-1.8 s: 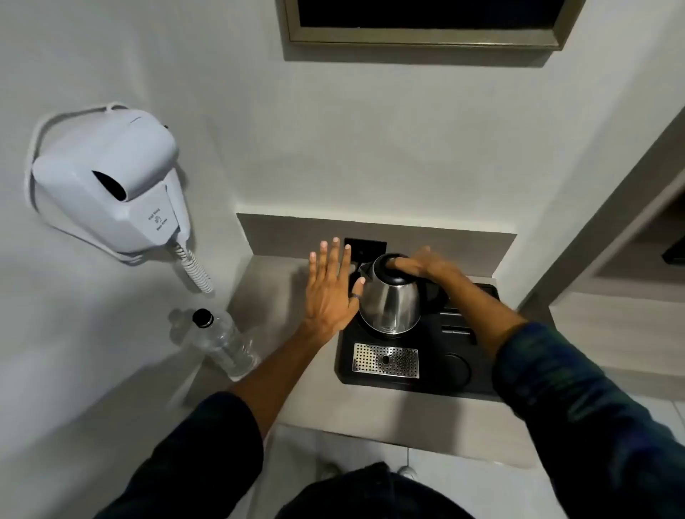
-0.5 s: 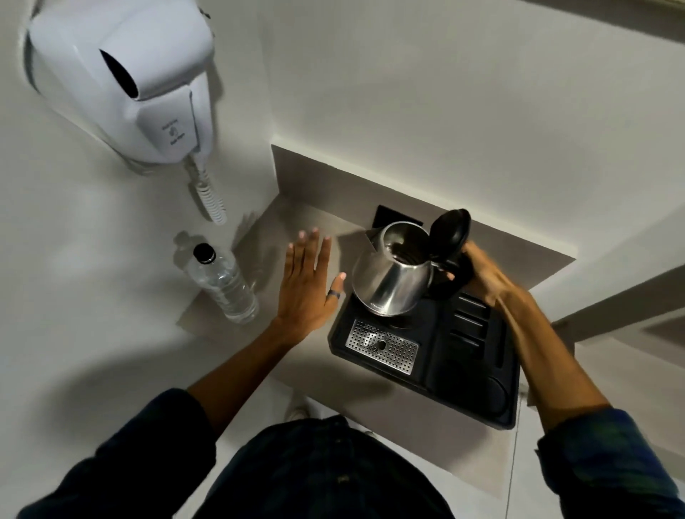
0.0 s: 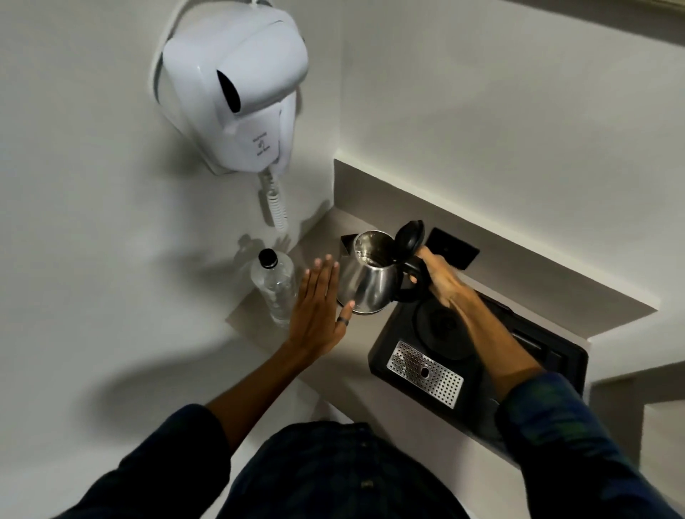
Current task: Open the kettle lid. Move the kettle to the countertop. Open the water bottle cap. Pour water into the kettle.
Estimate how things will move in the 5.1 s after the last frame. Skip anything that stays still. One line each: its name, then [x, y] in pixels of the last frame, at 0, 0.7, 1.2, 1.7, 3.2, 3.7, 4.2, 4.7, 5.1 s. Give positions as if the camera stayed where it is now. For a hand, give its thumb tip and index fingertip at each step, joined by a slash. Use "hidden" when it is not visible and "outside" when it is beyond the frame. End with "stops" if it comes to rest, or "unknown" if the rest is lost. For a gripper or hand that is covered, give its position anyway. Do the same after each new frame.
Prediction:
steel electric kettle with black lid: [371, 275] [350, 289] stops
clear plastic water bottle: [276, 287] [276, 287] [279, 285] [283, 282] [294, 274] [289, 286] [290, 286] [290, 291] [296, 285]
black bottle cap: [268, 258] [268, 258] [268, 258] [264, 251] [329, 343] stops
left hand: [350, 302]/[331, 263] [376, 306]/[369, 265] [282, 265]/[260, 242] [268, 249]/[258, 227] [315, 288]/[293, 263] [313, 301]/[298, 266] [312, 301]/[299, 268] [315, 304]/[296, 270] [327, 296]/[305, 258]
right hand: [407, 247]/[397, 267] [396, 259]/[388, 220] [386, 283]/[387, 234] [378, 278]/[388, 235] [368, 279]/[389, 234] stops

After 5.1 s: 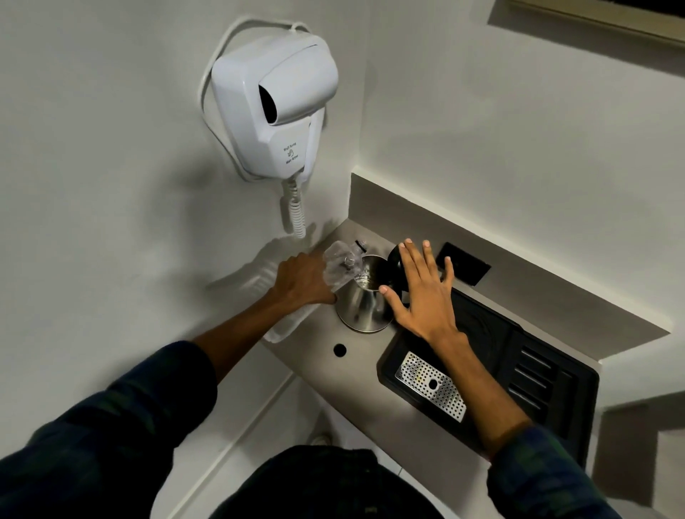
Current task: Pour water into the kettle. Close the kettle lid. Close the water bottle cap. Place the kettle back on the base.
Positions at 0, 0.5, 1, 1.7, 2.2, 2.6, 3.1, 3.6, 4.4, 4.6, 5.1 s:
steel electric kettle with black lid: [366, 296] [364, 293] [355, 295] [363, 293] [363, 293] [363, 293] [363, 293] [370, 289] [482, 320] [473, 324] [472, 326]
clear plastic water bottle: [311, 290] [299, 286] stops
black bottle cap: [339, 350] [339, 350] [339, 350] [314, 301] [291, 255] stops
left hand: [341, 301]/[322, 264] [319, 291]/[293, 273] [323, 319]/[286, 300] [344, 349]/[348, 339] [300, 256]/[285, 245] [297, 253]/[288, 252] [340, 283]/[299, 237] [361, 304]/[340, 261] [440, 298]/[434, 253] [437, 300]/[432, 256] [435, 310]/[431, 267]
right hand: [384, 285]/[404, 244] [374, 278]/[376, 242] [347, 290]/[361, 256] [376, 301]/[391, 272] [377, 302]/[393, 272] [376, 301]/[392, 271] [384, 294]/[401, 266] [393, 288]/[405, 282] [526, 331]/[533, 315] [516, 332]/[521, 312] [523, 345]/[558, 330]

